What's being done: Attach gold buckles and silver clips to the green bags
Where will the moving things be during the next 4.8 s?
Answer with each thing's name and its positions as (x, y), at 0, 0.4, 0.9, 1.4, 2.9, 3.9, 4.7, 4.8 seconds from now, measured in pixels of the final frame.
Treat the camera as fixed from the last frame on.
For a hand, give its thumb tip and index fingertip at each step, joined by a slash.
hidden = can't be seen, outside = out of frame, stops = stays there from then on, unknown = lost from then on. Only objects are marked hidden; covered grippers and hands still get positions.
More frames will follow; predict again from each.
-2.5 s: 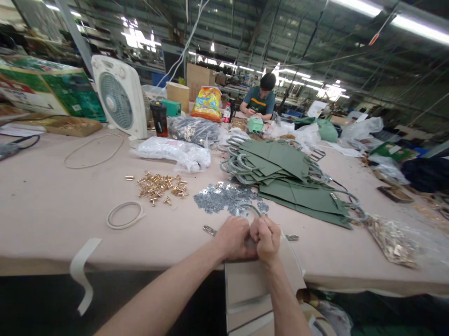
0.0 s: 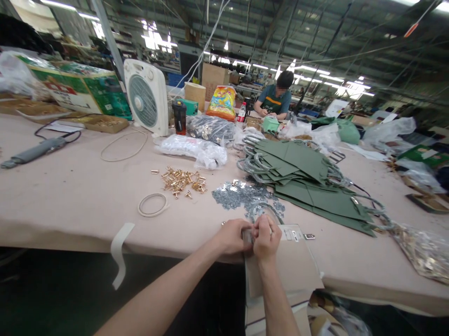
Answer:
green bag panel with beige lining: (277, 285) (275, 283) (278, 282) (280, 282) (286, 290) (281, 292) (282, 300) (284, 303)
small pale cylindrical tool: (255, 235) (270, 231) (251, 237) (253, 238) (326, 227) stops
strip of white tape: (118, 253) (118, 253) (118, 253) (118, 253) (118, 253) (118, 253) (115, 262) (116, 263)
left hand: (252, 246)/(256, 237) (259, 255)/(257, 231) (256, 251)/(254, 239) (258, 255)/(255, 242) (252, 244)/(259, 227) (180, 281)/(181, 270) (125, 229)/(121, 228) (124, 231)/(121, 232)
right hand: (263, 218)/(256, 232) (282, 211)/(274, 221) (257, 212)/(254, 227) (266, 222)/(264, 240) unknown

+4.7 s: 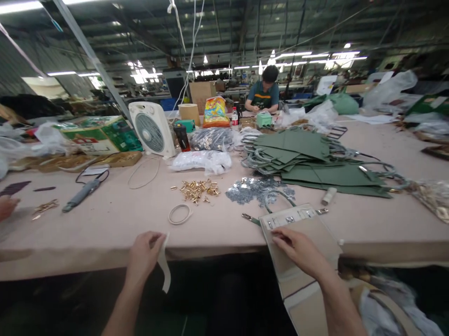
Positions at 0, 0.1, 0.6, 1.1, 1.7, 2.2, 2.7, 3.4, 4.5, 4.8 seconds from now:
green bag panel with beige lining: (302, 261) (303, 263) (312, 266) (312, 266) (312, 266) (312, 266) (312, 266) (305, 253) (308, 257) (307, 265)
strip of white tape: (163, 263) (164, 263) (253, 266) (228, 289) (228, 284) (235, 282) (281, 248) (278, 243) (275, 242) (281, 248)
left hand: (165, 235)/(161, 237) (165, 236)/(162, 239) (255, 263)/(254, 239) (293, 269)/(297, 237) (297, 261)/(296, 273) (297, 266)/(301, 279) (283, 239)/(287, 249) (280, 234)/(280, 244) (280, 241)/(275, 222) (278, 250)/(278, 218)
right hand: (276, 239)/(271, 234) (277, 238)/(271, 234) (282, 241)/(277, 237) (301, 268)/(290, 261) (302, 265)/(296, 262) (308, 269)/(307, 274) (340, 223)/(337, 224) (309, 208)/(311, 213) (305, 203)/(305, 202) (304, 230)/(297, 220)

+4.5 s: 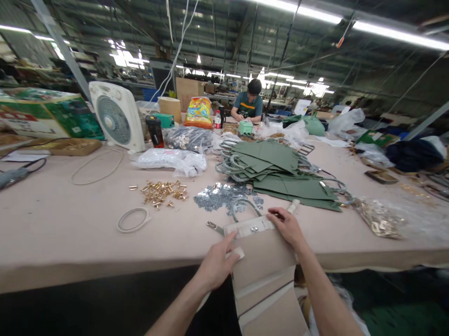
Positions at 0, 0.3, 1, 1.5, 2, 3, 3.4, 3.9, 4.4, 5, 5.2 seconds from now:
green bag panel with beige lining: (265, 273) (260, 284) (262, 286) (262, 286) (262, 279) (261, 275) (266, 284) (263, 288) (263, 288) (263, 288) (260, 282)
strip of white tape: (236, 256) (239, 263) (222, 284) (207, 303) (237, 262) (237, 261) (244, 260) hidden hidden (235, 266) (190, 292)
left hand: (240, 256)/(239, 233) (235, 266)/(240, 230) (241, 264)/(250, 261) (243, 255)/(244, 264) (239, 255)/(241, 262) (241, 254)/(242, 258) (244, 263)/(241, 229) (241, 268)/(250, 238) (245, 266)/(251, 276) (237, 259)/(240, 267) (236, 259)/(239, 266)
right hand: (270, 214)/(270, 213) (263, 244)/(258, 233) (250, 264)/(245, 266) (263, 278)/(260, 283) (256, 228)/(256, 233) (252, 221)/(250, 220) (266, 216)/(265, 211) (251, 269)/(245, 265) (253, 268)/(249, 270) (245, 235)/(242, 238) (238, 234)/(237, 239)

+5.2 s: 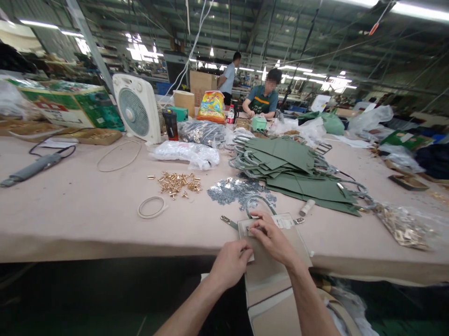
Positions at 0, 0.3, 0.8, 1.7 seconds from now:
left hand: (250, 251)/(253, 259) (249, 251)/(252, 259) (249, 250)/(251, 258) (151, 226)/(146, 222)
right hand: (253, 228)/(251, 233) (251, 228)/(248, 232) (249, 229)/(248, 219) (271, 220)/(267, 217)

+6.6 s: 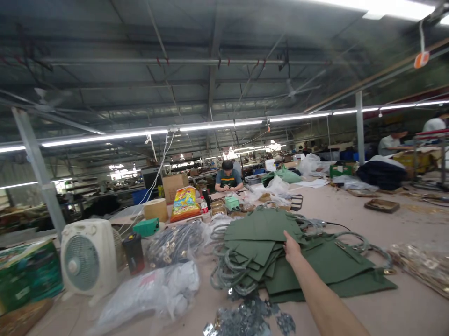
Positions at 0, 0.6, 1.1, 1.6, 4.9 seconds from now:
green bag panel with handles: hidden (275, 230) (389, 307) hidden hidden

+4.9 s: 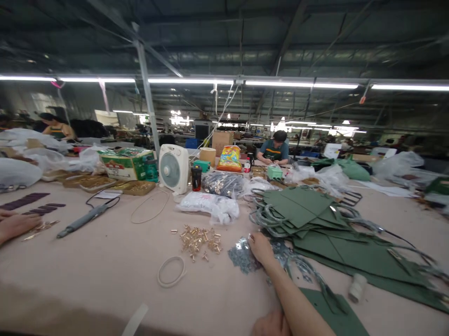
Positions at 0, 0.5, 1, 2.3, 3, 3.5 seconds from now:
small metal clip: (249, 239) (309, 263) (304, 299) (295, 299) (292, 300) (290, 300)
right hand: (249, 241)/(249, 243) (312, 260)/(307, 259) (307, 299)/(305, 297) (298, 307)/(293, 295) (295, 306)/(291, 298) (292, 306)/(287, 298)

